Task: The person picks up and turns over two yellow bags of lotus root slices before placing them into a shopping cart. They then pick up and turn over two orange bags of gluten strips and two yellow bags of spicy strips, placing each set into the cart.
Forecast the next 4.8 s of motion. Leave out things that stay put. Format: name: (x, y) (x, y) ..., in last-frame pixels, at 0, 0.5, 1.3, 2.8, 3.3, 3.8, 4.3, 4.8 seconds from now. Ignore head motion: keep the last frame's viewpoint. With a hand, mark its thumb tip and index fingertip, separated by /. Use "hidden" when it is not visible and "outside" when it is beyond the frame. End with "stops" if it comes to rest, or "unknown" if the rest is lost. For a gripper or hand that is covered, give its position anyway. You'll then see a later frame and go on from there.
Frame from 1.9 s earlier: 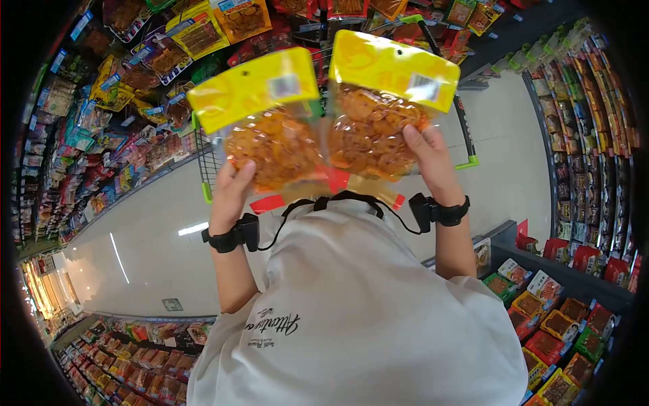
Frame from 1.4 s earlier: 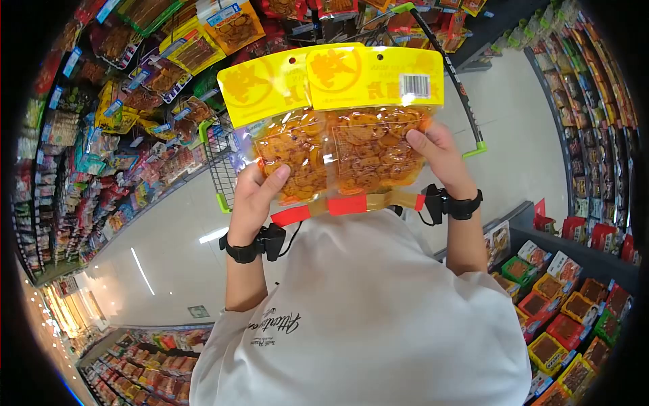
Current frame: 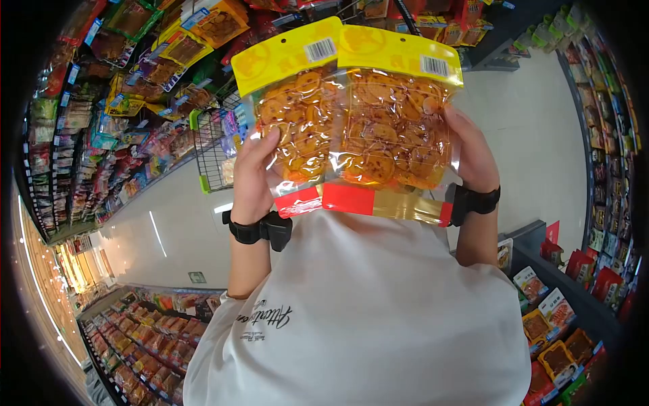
yellow bag of lotus root slices: (294, 120) (311, 113) (302, 117) hidden (310, 210) (271, 158) (257, 143) (295, 141)
yellow bag of lotus root slices: (396, 124) (446, 117) (394, 112) (230, 189) hidden hidden hidden hidden
left hand: (275, 132)/(277, 115) (280, 144)/(282, 113) (321, 142)/(317, 115) (248, 228)/(241, 222) (295, 243)/(296, 222) (252, 214)/(232, 196) (237, 157)/(236, 155) (279, 157)/(279, 153)
right hand: (447, 108)/(422, 100) (496, 115)/(473, 103) (444, 98)/(423, 92) (319, 193)/(302, 157) (312, 193)/(315, 213) (272, 176)/(285, 174) (270, 135)/(271, 134) (310, 151)/(317, 142)

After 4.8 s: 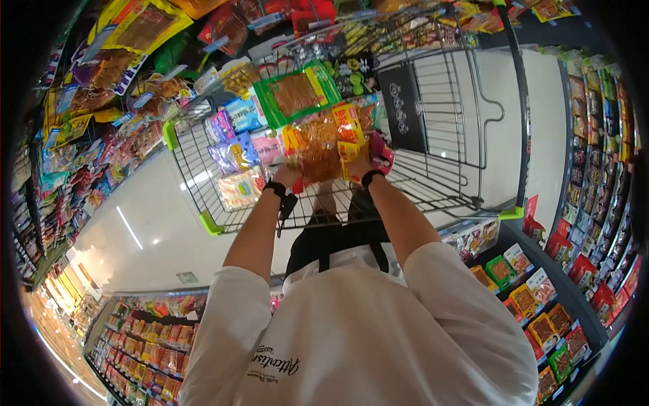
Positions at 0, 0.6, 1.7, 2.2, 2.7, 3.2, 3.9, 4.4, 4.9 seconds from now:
yellow bag of lotus root slices: (324, 154) (452, 131) (452, 131) (452, 131) (452, 131) (452, 131) (452, 131) hidden hidden
orange bag of gluten strips: hidden hidden hidden hidden hidden hidden hidden (585, 219) (577, 277)
orange bag of gluten strips: hidden hidden hidden hidden hidden hidden hidden (585, 248) (571, 310)
left hand: (305, 175)/(300, 166) (273, 243)/(263, 217) (392, 229)/(373, 227) unknown
right hand: (342, 163)/(345, 148) (411, 217)/(410, 206) (490, 204)/(485, 199) unknown

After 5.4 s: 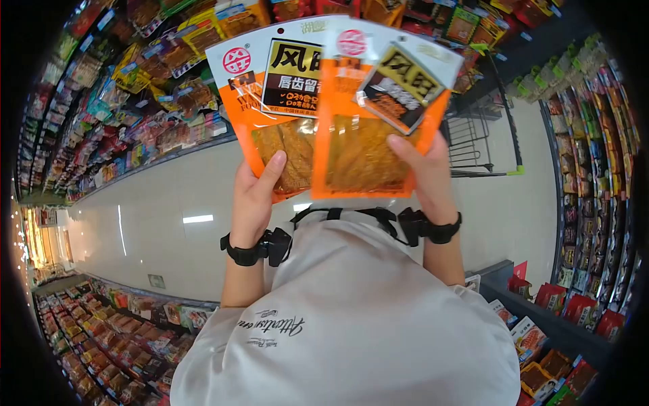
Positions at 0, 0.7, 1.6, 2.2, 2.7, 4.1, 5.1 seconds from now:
orange bag of gluten strips: (377, 114) (320, 106) (325, 103) (309, 117) (312, 99) (301, 125) hidden
orange bag of gluten strips: (274, 110) (227, 124) (226, 120) (223, 133) (218, 121) (233, 134) (290, 109)
left hand: (278, 152)/(284, 139) (218, 160)/(226, 148) (218, 168)/(225, 148) (211, 160)/(218, 144) (208, 159)/(213, 139) (218, 160)/(227, 146) (240, 164)/(219, 131)
right hand: (393, 140)/(398, 116) (333, 132)/(344, 109) (334, 130)/(344, 108) (338, 119)/(334, 108) (346, 131)/(338, 102) (348, 125)/(332, 110) (295, 149)/(294, 129)

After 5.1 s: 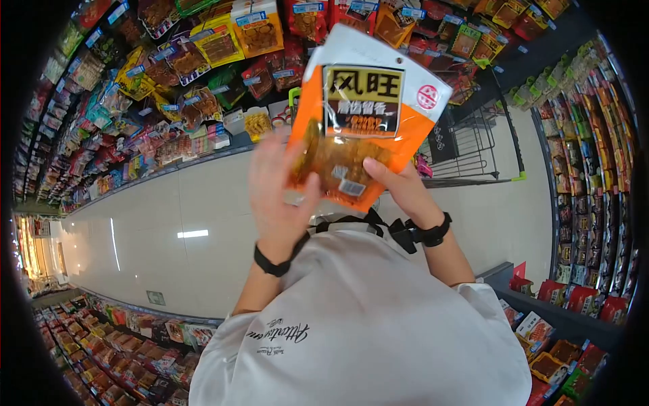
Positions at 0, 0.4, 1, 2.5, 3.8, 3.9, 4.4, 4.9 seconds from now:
orange bag of gluten strips: hidden hidden (330, 131) (434, 85) hidden hidden (430, 142) (387, 159)
orange bag of gluten strips: (360, 122) (348, 149) (405, 139) (511, 108) (437, 84) (421, 79) hidden hidden
left hand: (311, 174)/(297, 138) (323, 182)/(321, 161) (318, 143)/(327, 134) (436, 90)/(429, 82) (439, 113)/(428, 105) (434, 109)/(423, 101) (420, 141)/(432, 125) (387, 168)/(377, 145)
right hand: (368, 161)/(360, 142) (367, 177)/(364, 165) (436, 154)/(422, 147) (528, 123)/(519, 117) (459, 95)/(461, 80) (455, 99)/(457, 81) (476, 124)/(443, 129) (405, 140)/(396, 141)

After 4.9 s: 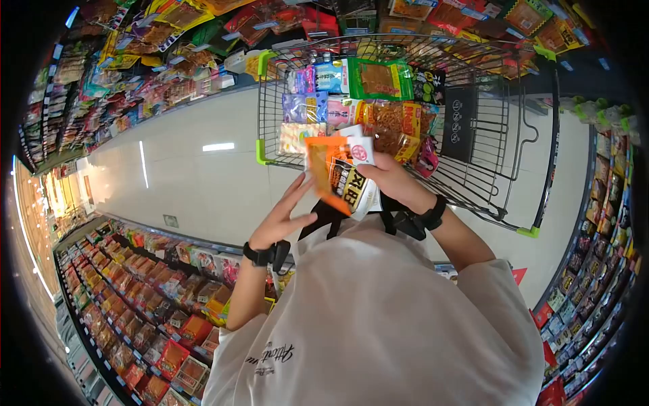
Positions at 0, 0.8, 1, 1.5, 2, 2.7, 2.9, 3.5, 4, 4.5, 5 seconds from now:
orange bag of gluten strips: (342, 175) (330, 72) stops
yellow bag of spicy strips: hidden hidden hidden hidden hidden hidden hidden outside (541, 145) (563, 221) (580, 241)
yellow bag of spicy strips: hidden hidden hidden hidden hidden hidden hidden hidden hidden (554, 250) (526, 338)
left hand: (312, 211)/(310, 175) (304, 69)/(299, 63) (307, 72)/(300, 65) (266, 75)/(269, 68) (255, 30)/(254, 16) unknown
right hand: (359, 167)/(351, 161) (358, 66)/(367, 62) (364, 71)/(381, 61) (438, 127)/(441, 126) (545, 57)/(535, 51) unknown

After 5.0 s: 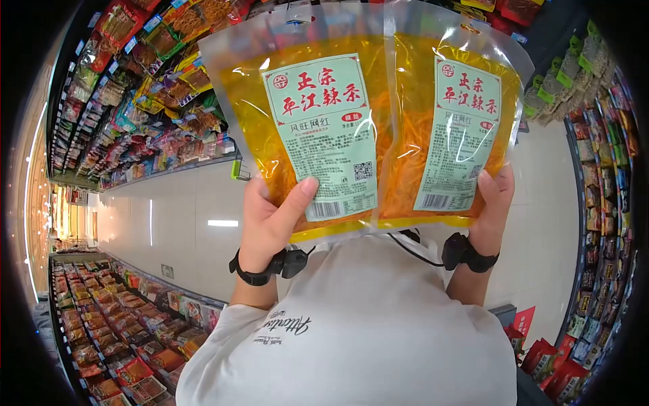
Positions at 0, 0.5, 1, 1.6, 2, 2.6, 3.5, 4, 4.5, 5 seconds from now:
yellow bag of spicy strips: (453, 124) (422, 137) (470, 129) (443, 139) (455, 140) (437, 132) (430, 141) (435, 149) (444, 142) hidden
yellow bag of spicy strips: (309, 127) (312, 137) (314, 122) (382, 131) (396, 133) (358, 121) (371, 135) (385, 138) (396, 145) (375, 147)
left hand: (311, 183)/(314, 158) (308, 183)/(313, 160) (299, 149)/(301, 132) (359, 156)/(360, 140) (371, 155)/(368, 134) (340, 145)/(341, 128) (352, 151)/(353, 139) (368, 155)/(368, 138) (385, 167)/(377, 141) (358, 174)/(350, 154)
right hand: (481, 173)/(478, 145) (461, 175)/(463, 138) (503, 165)/(504, 138) (462, 160)/(448, 139) (436, 180)/(431, 147) (447, 169)/(445, 146) (449, 173)/(438, 153) (448, 175)/(433, 159) (407, 187)/(411, 155) (398, 179)/(396, 152)

